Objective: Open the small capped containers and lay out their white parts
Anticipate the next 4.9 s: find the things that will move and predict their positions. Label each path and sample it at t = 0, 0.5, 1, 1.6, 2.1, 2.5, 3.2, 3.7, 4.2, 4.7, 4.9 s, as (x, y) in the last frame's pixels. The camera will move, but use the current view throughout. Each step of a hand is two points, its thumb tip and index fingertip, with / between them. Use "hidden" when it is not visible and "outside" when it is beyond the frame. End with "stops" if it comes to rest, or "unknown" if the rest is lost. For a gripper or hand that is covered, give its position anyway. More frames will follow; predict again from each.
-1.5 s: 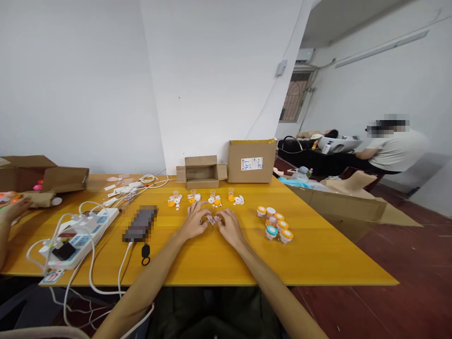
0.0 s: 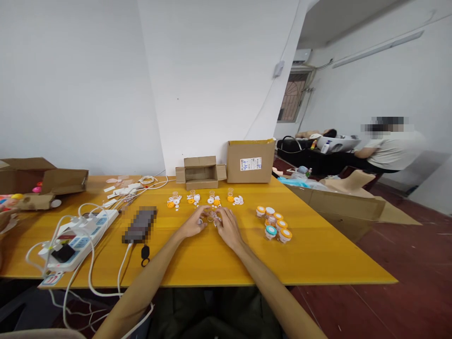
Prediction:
orange container cap: (202, 220) (200, 215) (205, 217) (211, 221) (213, 219) (213, 220) (213, 221) (213, 220) (213, 219) stops
round white lid insert: (200, 221) (197, 216) (199, 216) (211, 218) (213, 216) (213, 217) (213, 217) (212, 216) (211, 216) (208, 212) (206, 210)
left hand: (205, 225)/(212, 210) (205, 215)/(206, 205) (210, 214)/(207, 200) (221, 227)/(215, 203) (215, 220)/(214, 217) (213, 220)/(213, 220) (214, 221)/(214, 219) (213, 220)/(214, 218) (214, 219)/(213, 219) (211, 212)/(211, 215) (208, 211)/(209, 215)
right hand: (217, 219)/(211, 215) (214, 220)/(208, 217) (205, 229)/(202, 221) (213, 226)/(207, 218) (213, 221)/(211, 215) (212, 222)/(209, 217) (212, 223)/(209, 217) (212, 223)/(209, 218) (211, 221)/(210, 218) stops

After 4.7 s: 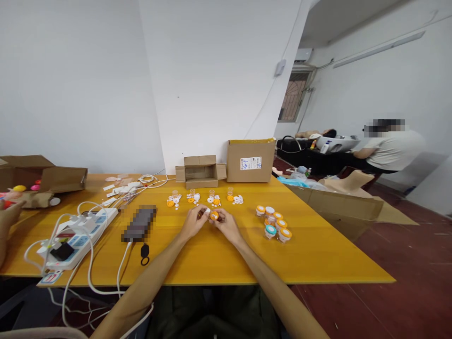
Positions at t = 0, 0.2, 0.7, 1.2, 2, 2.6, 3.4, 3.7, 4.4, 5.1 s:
orange container cap: (214, 216) (215, 216) (213, 217) (208, 226) stops
left hand: (210, 211)/(210, 214) (208, 210)/(208, 214) (202, 208)/(202, 218) (205, 210)/(206, 219) (203, 216)/(206, 217) (201, 216)/(206, 216) (201, 218)/(208, 217) (199, 218)/(207, 216) (205, 229)/(206, 223) (208, 234)/(205, 227)
right hand: (208, 221)/(210, 215) (208, 221)/(210, 214) (207, 223)/(207, 215) (201, 234)/(201, 226) (204, 229)/(203, 226) (207, 229)/(206, 229) stops

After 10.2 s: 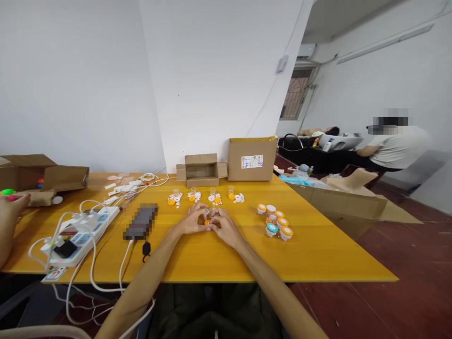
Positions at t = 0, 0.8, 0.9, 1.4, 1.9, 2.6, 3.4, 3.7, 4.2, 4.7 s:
left hand: (210, 230)/(205, 224) (210, 230)/(207, 223) (210, 230)/(207, 224) (208, 227)/(208, 221) (208, 223)/(209, 225) (206, 221)/(208, 223) (208, 221)/(208, 223) stops
right hand: (209, 225)/(208, 228) (210, 222)/(209, 226) (211, 221)/(210, 224) (219, 219)/(216, 223) (221, 218)/(216, 220) (224, 219)/(216, 216) (209, 225)/(207, 222) stops

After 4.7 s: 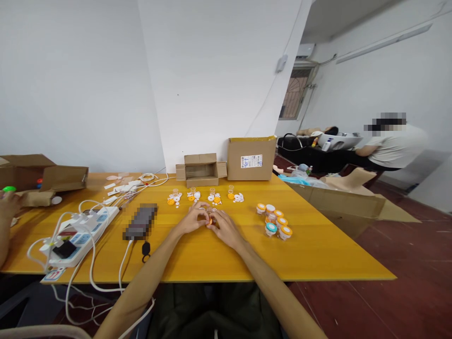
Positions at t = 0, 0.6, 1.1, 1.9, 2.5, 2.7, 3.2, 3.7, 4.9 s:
left hand: (209, 223)/(208, 224) (210, 222)/(208, 224) (210, 222)/(209, 223) (209, 219)/(208, 223) (209, 219)/(207, 223) (209, 219)/(208, 223) (208, 211)/(206, 216) stops

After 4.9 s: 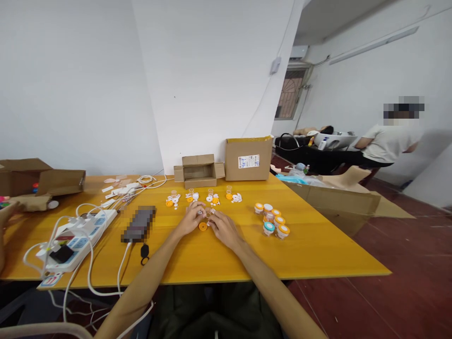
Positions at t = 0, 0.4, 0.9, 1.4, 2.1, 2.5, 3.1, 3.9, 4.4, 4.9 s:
right hand: (210, 223)/(204, 223) (210, 223)/(204, 224) (210, 222)/(205, 224) (212, 222)/(207, 223) (214, 220)/(207, 221) (215, 218)/(210, 220) (213, 219)/(207, 218) (215, 219)/(208, 217) (216, 218)/(209, 218) (223, 213)/(215, 212)

